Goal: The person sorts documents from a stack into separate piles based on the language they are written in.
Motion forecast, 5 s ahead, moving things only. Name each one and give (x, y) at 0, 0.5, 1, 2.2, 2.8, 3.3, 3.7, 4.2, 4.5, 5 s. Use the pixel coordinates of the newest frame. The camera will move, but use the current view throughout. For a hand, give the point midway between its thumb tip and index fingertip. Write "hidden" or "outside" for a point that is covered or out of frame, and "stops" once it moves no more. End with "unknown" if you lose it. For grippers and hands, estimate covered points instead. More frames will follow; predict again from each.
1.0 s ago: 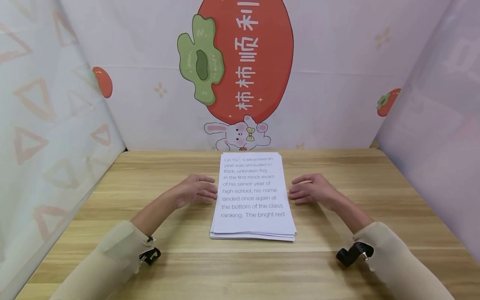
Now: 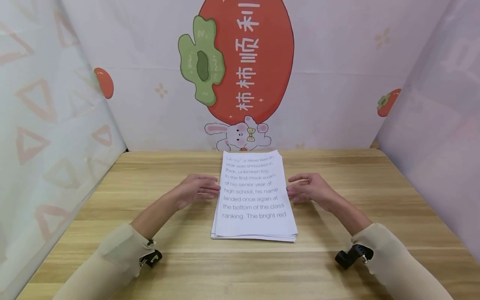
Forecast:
white sheet with English text: (253, 190) (255, 189) (251, 186) (218, 178) (204, 177) (193, 184) (186, 188) stops
left hand: (214, 182) (219, 184) (219, 190) (182, 177) (167, 177) (156, 180) (150, 183) stops
right hand: (289, 186) (288, 185) (285, 183) (253, 177) (239, 178) (228, 182) (223, 185) (219, 185) stops

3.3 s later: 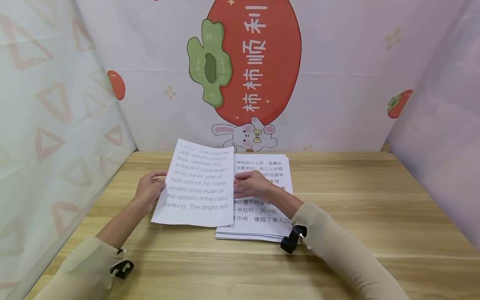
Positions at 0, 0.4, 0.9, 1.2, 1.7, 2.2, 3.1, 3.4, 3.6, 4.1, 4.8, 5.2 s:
white sheet with English text: (199, 183) (193, 187) stops
left hand: (164, 179) (158, 182) (159, 185) (161, 185) (161, 184) (183, 183) (207, 184) (212, 185) (214, 185) (215, 185) stops
right hand: (234, 182) (228, 185) (225, 185) (224, 185) (222, 185) (227, 185) (264, 184) (279, 180) (286, 180) (299, 183) stops

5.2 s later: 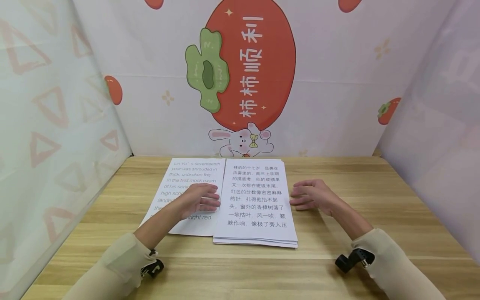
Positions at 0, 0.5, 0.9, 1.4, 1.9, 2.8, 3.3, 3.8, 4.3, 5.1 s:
white sheet with Chinese text: (256, 197) (255, 197) (258, 197) (258, 196) (258, 196) (268, 193) (282, 187) (293, 189) (304, 193) (318, 195)
left hand: (215, 191) (216, 189) (218, 188) (220, 189) (222, 194) (234, 191) (249, 190) (260, 190) (265, 194) (284, 193)
right hand: (295, 189) (296, 188) (296, 187) (295, 186) (292, 191) (301, 187) (312, 184) (324, 185) (337, 189) (352, 189)

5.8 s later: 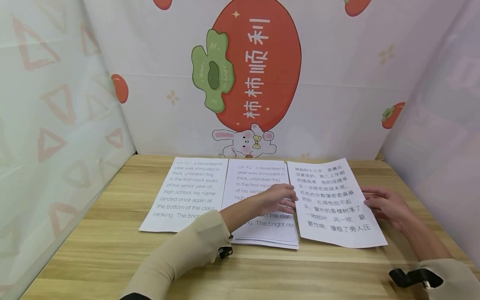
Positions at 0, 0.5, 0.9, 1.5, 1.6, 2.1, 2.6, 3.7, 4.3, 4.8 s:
left hand: (296, 196) (298, 193) (296, 191) (281, 193) (278, 194) (262, 195) (245, 192) (223, 185) stops

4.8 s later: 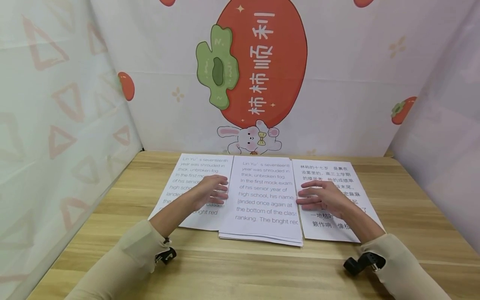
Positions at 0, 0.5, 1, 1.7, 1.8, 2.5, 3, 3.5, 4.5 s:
right hand: (304, 189) (305, 190) (303, 189) (296, 192) (295, 193) (298, 198) (301, 195) (301, 195) (297, 191)

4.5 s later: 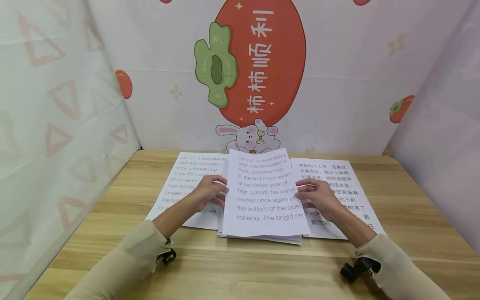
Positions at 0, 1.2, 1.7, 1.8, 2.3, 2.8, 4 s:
white sheet with English text: (262, 190) (244, 184) (232, 182) (230, 182) (218, 181) (206, 181) (195, 187)
left hand: (227, 188) (208, 178) (197, 176) (194, 175) (182, 171) (172, 172) (161, 175)
right hand: (296, 190) (281, 184) (266, 183) (264, 182) (251, 180) (239, 181) (228, 182)

